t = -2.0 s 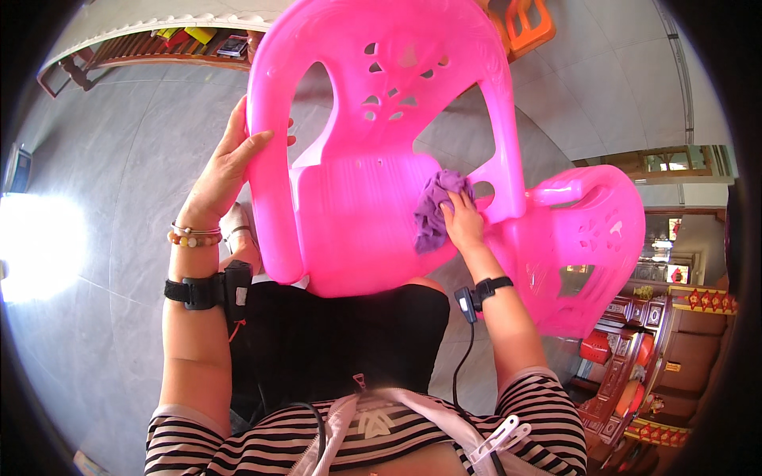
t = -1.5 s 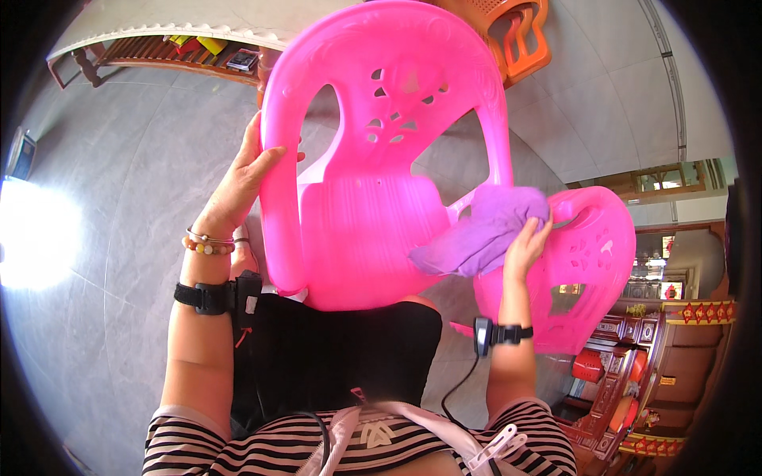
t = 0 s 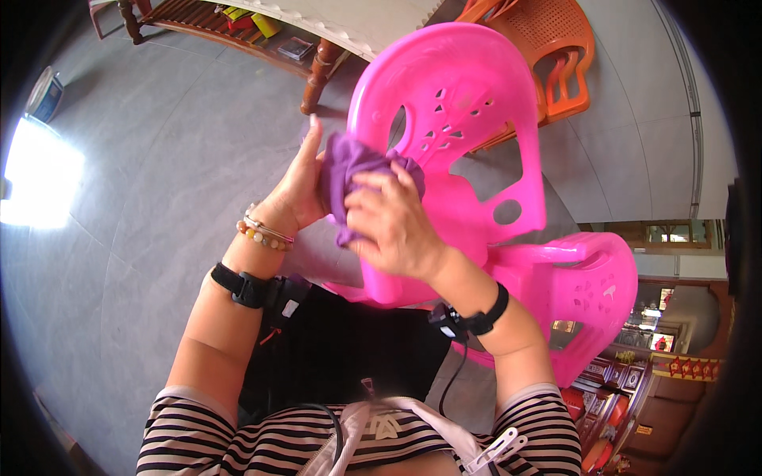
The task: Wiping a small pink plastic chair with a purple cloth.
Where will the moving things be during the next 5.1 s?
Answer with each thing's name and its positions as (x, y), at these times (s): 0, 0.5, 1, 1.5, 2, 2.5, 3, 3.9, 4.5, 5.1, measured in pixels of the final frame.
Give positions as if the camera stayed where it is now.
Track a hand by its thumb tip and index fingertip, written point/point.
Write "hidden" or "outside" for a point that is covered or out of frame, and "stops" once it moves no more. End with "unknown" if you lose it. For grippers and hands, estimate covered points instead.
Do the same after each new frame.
small pink plastic chair: (431, 174) (417, 187) (420, 193) (423, 182) (445, 170) (428, 153) (429, 167) (421, 180) (416, 185) (426, 183)
purple cloth: (355, 173) (393, 274) (398, 301) (382, 234) (432, 75) (395, 175) (448, 145) (435, 244) (424, 188) (403, 201)
left hand: (320, 113)/(372, 144) (348, 131)/(364, 160) (349, 132)/(363, 165) (348, 131)/(362, 168) (341, 135)/(360, 164) (337, 131)/(356, 160) (347, 132)/(365, 160) (332, 117)/(353, 142) (320, 153)/(350, 178) (337, 216)/(352, 236)
right hand: (351, 248)/(353, 228) (381, 318)/(378, 316) (373, 304)/(394, 288) (393, 254)/(400, 242) (396, 89)/(443, 71) (433, 144)/(431, 144) (458, 127)/(483, 119) (481, 220)/(477, 214) (422, 194)/(424, 173) (383, 227)/(375, 206)

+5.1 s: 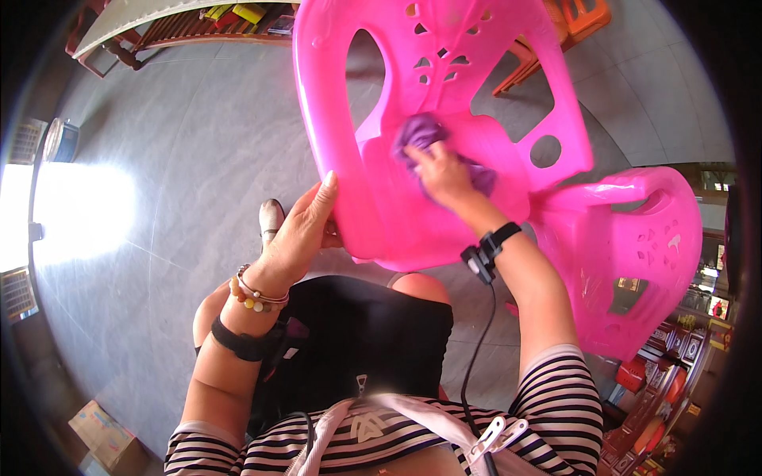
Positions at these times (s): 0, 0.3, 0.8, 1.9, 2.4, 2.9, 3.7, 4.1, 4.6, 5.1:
small pink plastic chair: (429, 112) (411, 137) (386, 131) (414, 131) (419, 137) (429, 124) (416, 131) (414, 131) (409, 130) (416, 117)
purple cloth: (431, 149) (403, 209) (387, 168) (438, 221) (453, 220) (430, 143) (416, 161) (424, 160) (421, 161) (425, 138)
left hand: (325, 164)/(356, 187) (257, 140)/(285, 158) (262, 134)/(288, 143) (266, 101)/(283, 114) (287, 105)/(261, 88) (302, 132)/(262, 79) (301, 133)/(268, 78) (303, 133)/(269, 77) (301, 133)/(266, 76) (297, 134)/(262, 79)
right hand: (413, 180)/(400, 159) (429, 224)/(403, 211) (377, 193)/(363, 159) (464, 253)/(443, 259) (466, 237)/(449, 239) (400, 164)/(382, 151) (387, 178)/(385, 174) (394, 181)/(394, 180) (392, 198)/(390, 196) (381, 138)/(382, 128)

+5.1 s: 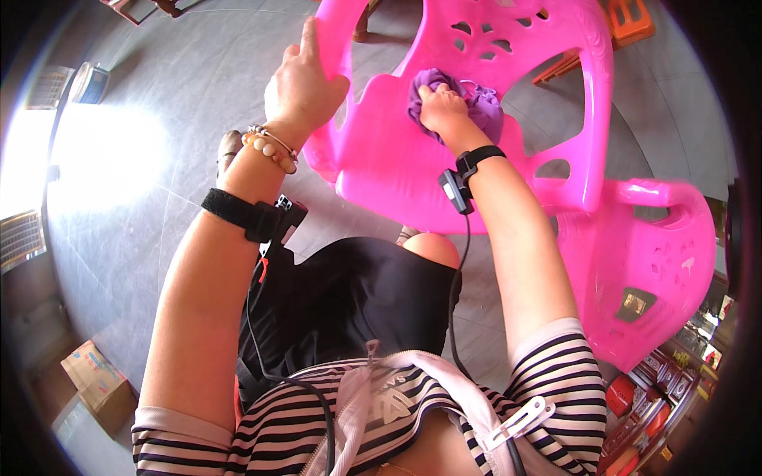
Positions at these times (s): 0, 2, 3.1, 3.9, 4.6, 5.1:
small pink plastic chair: (458, 76) (457, 90) (465, 99) (478, 88) (496, 124) (494, 200)
purple cloth: (462, 107) (474, 161) (511, 273) (560, 252) (489, 310) (462, 331)
left hand: (340, 74)/(312, 20) (339, 68)/(314, 16) (338, 63)/(314, 13) (311, 76)/(269, 43) (327, 133)/(296, 90) (514, 283)/(542, 203)
right hand: (418, 99)/(420, 91) (452, 156)/(472, 140) (531, 262)/(548, 235) (588, 232)/(597, 195) (518, 289)/(530, 278) (481, 316)/(497, 303)

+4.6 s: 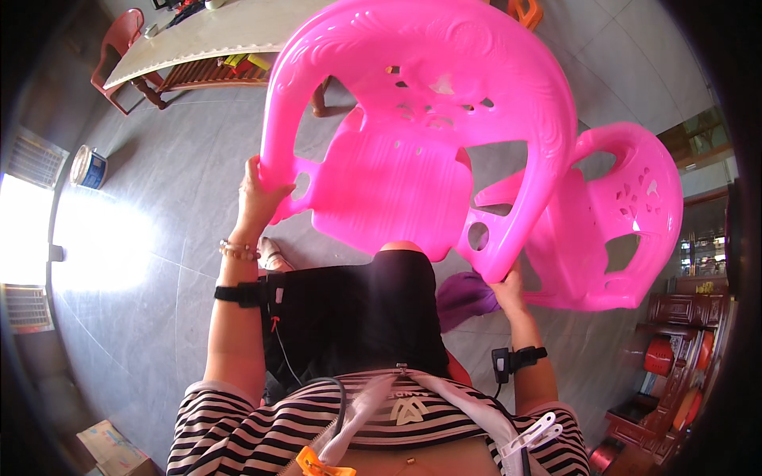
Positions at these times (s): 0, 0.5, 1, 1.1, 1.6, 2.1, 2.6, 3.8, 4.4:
small pink plastic chair: (408, 143) (411, 189) (373, 248) (368, 248) (351, 224) (331, 213) (333, 226) (334, 203) (348, 192)
purple cloth: (467, 297) (451, 325) (494, 277) (497, 260) (425, 234) (325, 256) (300, 213) (381, 169) (336, 199)
left hand: (293, 182)/(268, 157) (361, 178)/(334, 135) (282, 291)/(263, 285) (281, 299)/(265, 292) (282, 253)/(246, 210) (238, 206)/(280, 192) (245, 208)/(279, 196) (279, 221)/(292, 206) (279, 229)/(284, 210)
right hand: (486, 270)/(492, 258) (464, 306)/(474, 291) (506, 281)/(521, 251) (511, 266)/(522, 235) (442, 247)/(439, 199) (322, 298)/(295, 267) (263, 207)/(258, 189) (366, 168)/(367, 152) (334, 203)/(323, 194)

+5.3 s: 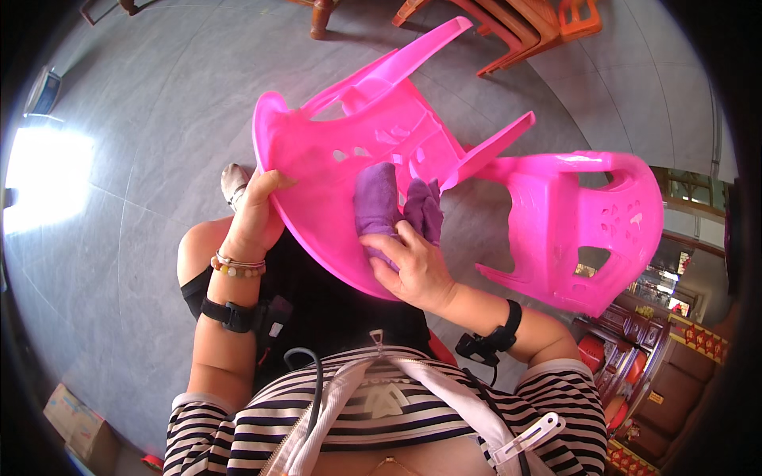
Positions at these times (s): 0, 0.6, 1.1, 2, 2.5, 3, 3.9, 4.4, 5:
small pink plastic chair: (375, 152) (372, 156) (369, 160) (372, 161) (367, 163) (363, 176) (386, 149) (389, 159) (393, 160)
purple cloth: (391, 208) (410, 148) (413, 164) (428, 156) (415, 152) (367, 148) (364, 141) (442, 155) (415, 212)
left hand: (288, 172)/(298, 154) (286, 174)/(298, 151) (297, 173)/(302, 165) (304, 173)/(316, 145) (303, 176)/(315, 145) (304, 178)/(308, 142) (307, 179)/(318, 155) (307, 179)/(319, 149) (295, 182)/(308, 164)
right hand: (379, 254)/(369, 235) (395, 154)/(395, 147) (407, 155)/(406, 147) (428, 144)/(422, 139) (414, 158)/(410, 149) (353, 168)/(350, 157) (339, 178)/(336, 163) (441, 147)/(445, 133) (412, 228)/(412, 209)

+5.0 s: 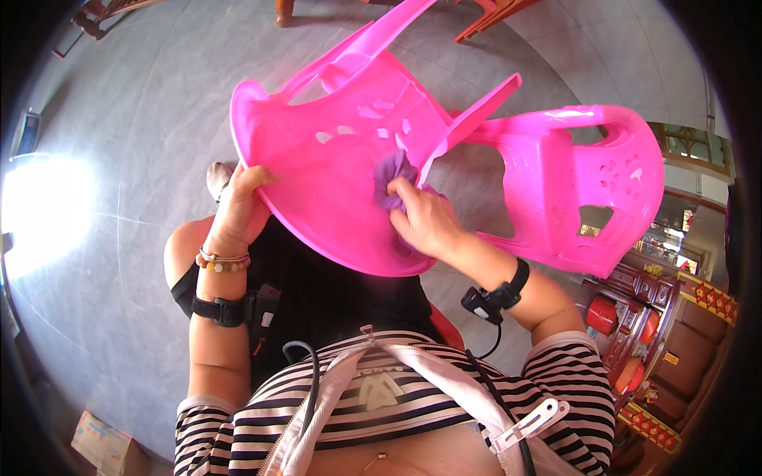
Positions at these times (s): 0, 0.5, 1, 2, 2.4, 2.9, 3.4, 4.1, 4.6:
small pink plastic chair: (363, 133) (368, 134) (365, 138) (354, 132) (336, 143) (341, 135) (352, 127) (352, 131) (342, 132)
purple cloth: (396, 184) (436, 132) (422, 198) (421, 121) (359, 99) (385, 124) (425, 117) (446, 141) (317, 145)
left hand: (265, 171)/(277, 150) (269, 174)/(281, 153) (271, 176)/(284, 146) (291, 183)/(297, 145) (278, 174)/(287, 140) (282, 185)/(289, 150) (281, 181)/(291, 146) (285, 187)/(289, 141) (290, 192)/(289, 147)
right hand: (396, 201)/(393, 181) (440, 108)/(440, 109) (423, 212)/(421, 201) (400, 73)/(394, 66) (336, 120)/(324, 113) (366, 73)/(365, 67) (413, 70)/(404, 64) (444, 106)/(448, 109) (273, 142)/(266, 125)

